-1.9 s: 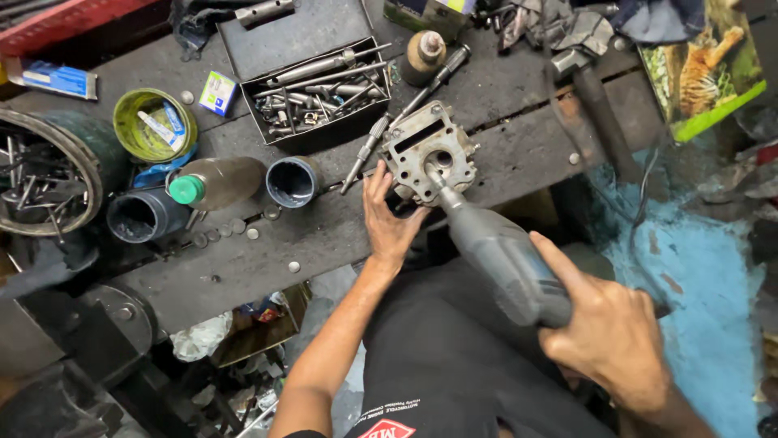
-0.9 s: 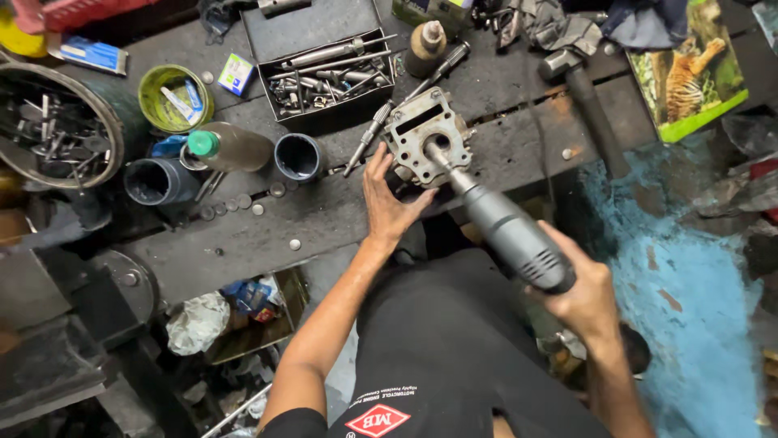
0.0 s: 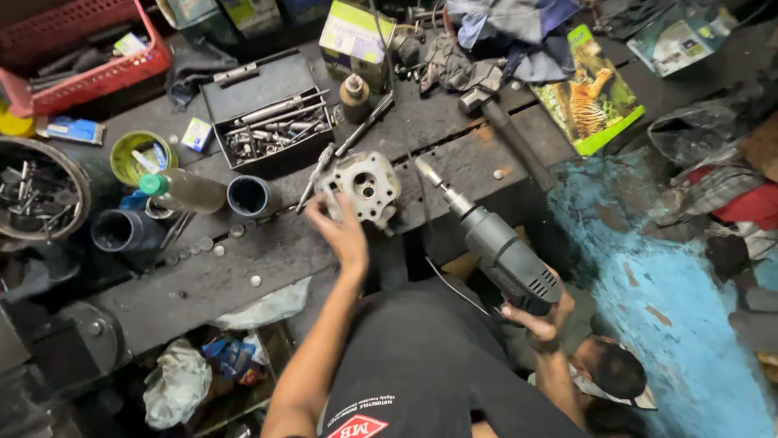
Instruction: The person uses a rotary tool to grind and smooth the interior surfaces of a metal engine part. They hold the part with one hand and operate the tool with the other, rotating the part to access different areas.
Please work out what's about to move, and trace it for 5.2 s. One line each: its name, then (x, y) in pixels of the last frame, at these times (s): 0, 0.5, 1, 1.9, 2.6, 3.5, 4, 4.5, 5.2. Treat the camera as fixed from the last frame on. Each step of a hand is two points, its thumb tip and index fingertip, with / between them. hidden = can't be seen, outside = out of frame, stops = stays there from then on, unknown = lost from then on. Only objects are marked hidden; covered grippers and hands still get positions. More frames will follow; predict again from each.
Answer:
gray electric drill with grinding bit: (504, 255) (469, 243) (487, 219) hidden (426, 198) (385, 254) (463, 109) (321, 135) (461, 210)
metal engine cylinder head: (362, 189) (362, 190) (380, 182) (380, 188) (378, 182) (382, 180) (382, 180) (386, 194) (383, 181)
left hand: (346, 193)/(323, 188) (361, 236)/(329, 176) (394, 224)/(356, 197) (394, 228)/(346, 196) (395, 229)/(344, 188) (383, 226)/(348, 191) (398, 226)/(348, 189) (397, 230)/(346, 195) (403, 227)/(348, 188)
right hand: (506, 310)/(529, 263) (487, 294)/(493, 248) (508, 272)/(506, 238) unknown

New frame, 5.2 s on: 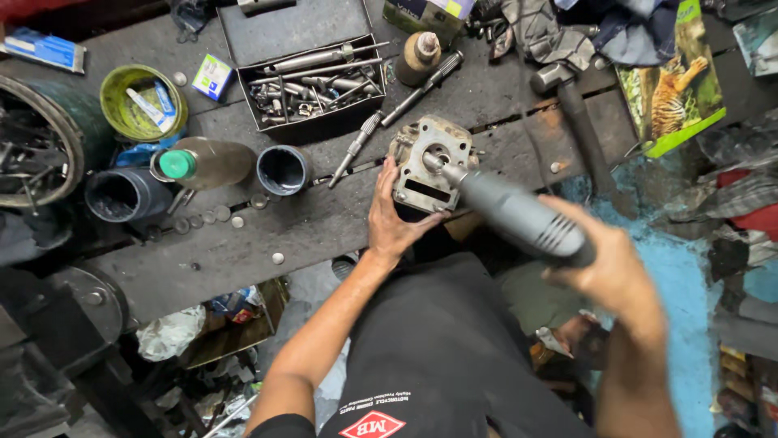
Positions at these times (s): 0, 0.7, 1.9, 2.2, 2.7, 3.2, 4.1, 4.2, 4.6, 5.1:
gray electric drill with grinding bit: (520, 215) hidden (453, 265) (466, 253) (545, 96) (403, 131) (601, 233) (616, 234) (580, 208) (483, 227)
metal engine cylinder head: (433, 164) (432, 163) (429, 159) (428, 157) (430, 150) (429, 162) (444, 161) (444, 161) (433, 157) (396, 145)
left hand: (444, 215)/(394, 168) (439, 210)/(390, 166) (425, 204)/(386, 170) (427, 208)/(386, 167) (440, 201)/(390, 158) (434, 199)/(384, 159) (439, 198)/(413, 194) (411, 162)/(397, 152) (420, 117)/(405, 130) (374, 95)/(355, 125)

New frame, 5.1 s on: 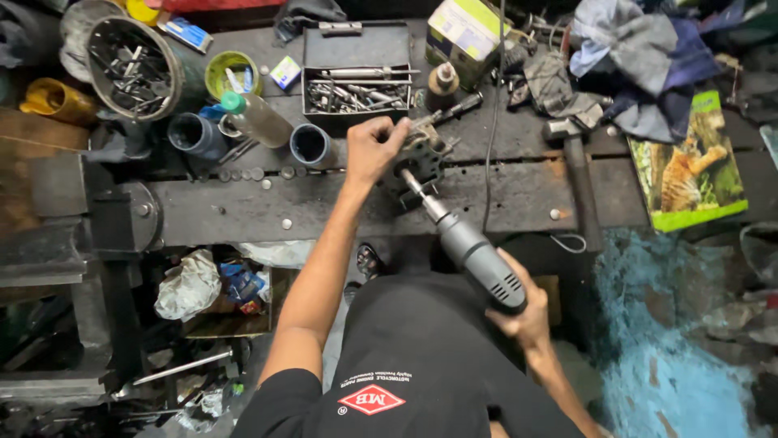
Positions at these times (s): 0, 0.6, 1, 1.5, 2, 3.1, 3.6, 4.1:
gray electric drill with grinding bit: (477, 255) (466, 263) (479, 255) (471, 262) (485, 261) (491, 259) (500, 276) (469, 271)
left hand: (407, 121)/(388, 142) (414, 119)/(387, 138) (422, 120)/(396, 136) (420, 115)/(393, 133) (422, 113)/(396, 132) (420, 112)/(394, 131) (421, 112)/(392, 131) (420, 121)/(394, 137)
right hand: (486, 311)/(501, 255) (470, 322)/(487, 263) (478, 318)/(495, 263) (472, 321)/(491, 263) (483, 321)/(498, 269) (490, 321)/(496, 296) (499, 329)/(514, 285) (474, 325)/(493, 270)

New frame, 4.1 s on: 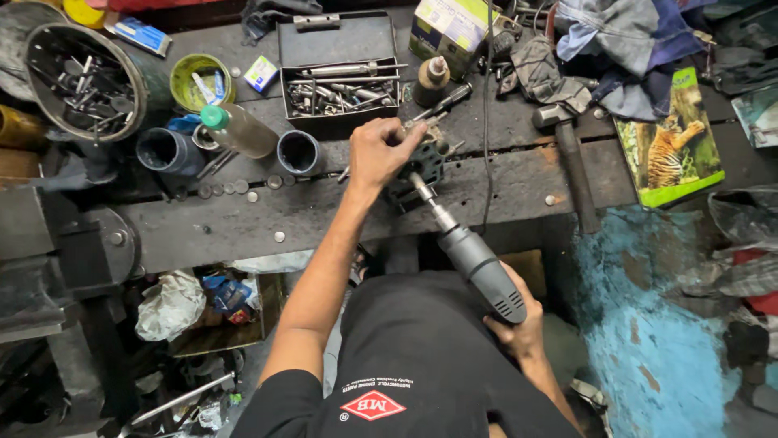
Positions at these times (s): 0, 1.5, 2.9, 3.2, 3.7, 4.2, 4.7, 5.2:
gray electric drill with grinding bit: (478, 268) (494, 260) (488, 273) (468, 280) (480, 280) (474, 269) (468, 275) (458, 270)
left hand: (423, 127)/(396, 145) (425, 128)/(394, 144) (421, 122)/(390, 140) (413, 127)/(391, 143) (413, 134)/(401, 149) (414, 134)/(397, 154) (407, 121)/(390, 143) (403, 115)/(388, 137)
right hand: (488, 319)/(501, 265) (501, 313)/(507, 276) (493, 321)/(509, 274) (481, 316)/(502, 280) (488, 313)/(505, 268) (481, 321)/(495, 266) (475, 313)/(490, 266) (463, 308)/(484, 260)

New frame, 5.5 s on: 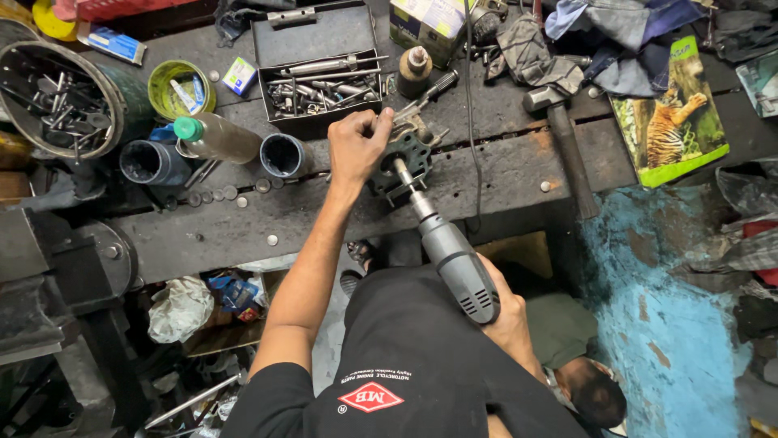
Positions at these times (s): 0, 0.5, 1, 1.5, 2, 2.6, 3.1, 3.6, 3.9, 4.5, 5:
gray electric drill with grinding bit: (455, 264) (453, 269) (445, 273) (446, 270) (450, 269) (466, 258) (484, 260) (467, 284) (452, 284) (474, 280) (468, 283)
metal engine cylinder head: (402, 158) (402, 159) (402, 157) (404, 156) (402, 155) (398, 153) (406, 160) (411, 182) (416, 185) (421, 168) (422, 169)
left hand: (389, 111)/(373, 133) (388, 108)/(373, 131) (389, 109)/(373, 130) (387, 109)/(371, 132) (386, 109)/(371, 130) (383, 99)/(371, 124) (400, 146)/(389, 156) (406, 177)/(384, 186) (410, 178)/(391, 184) (416, 139)/(398, 149) (416, 140)/(399, 149)
right hand: (459, 301)/(479, 253) (459, 309)/(476, 258) (451, 312)/(471, 259) (455, 308)/(473, 257) (453, 309)/(475, 259) (474, 313)/(499, 261) (494, 313)/(517, 268) (486, 308)/(484, 274) (475, 315)/(473, 271) (481, 310)/(498, 278) (480, 300)/(490, 272)

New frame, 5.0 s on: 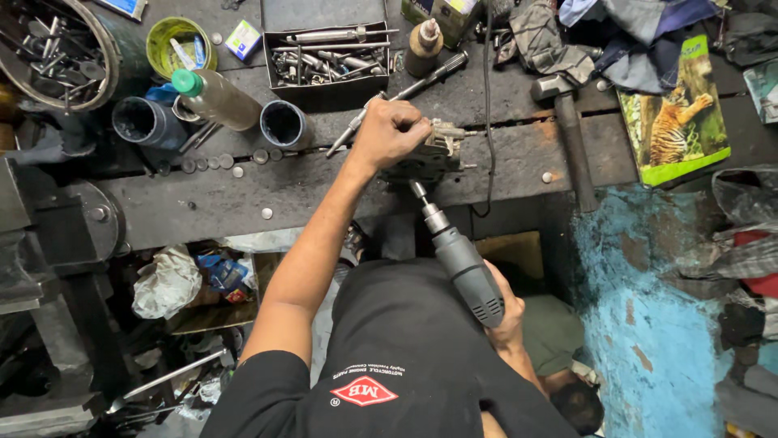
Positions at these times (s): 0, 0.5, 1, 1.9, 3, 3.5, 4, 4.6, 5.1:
gray electric drill with grinding bit: (466, 270) (480, 262) (530, 275) (507, 228) (590, 258) (563, 262) (551, 241) (485, 272) (474, 268)
metal engine cylinder head: (428, 152) (426, 151) (422, 158) (415, 168) (424, 172) (415, 165) (403, 176) (403, 179) (399, 134)
left hand: (425, 123)/(406, 130) (440, 153)/(423, 141) (387, 113)/(392, 132) (402, 212)/(373, 152) (440, 180)/(454, 132) (464, 144)/(427, 110) (399, 143)/(381, 130) (401, 139)/(394, 140) (402, 138)/(390, 130)
right hand: (476, 288)/(487, 260) (481, 305)/(503, 267) (514, 322)/(542, 291) (538, 285)/(531, 211) (565, 325)/(584, 290) (533, 317)/(553, 292) (532, 301)/(544, 261) (503, 330)/(513, 267) (484, 321)/(499, 268)

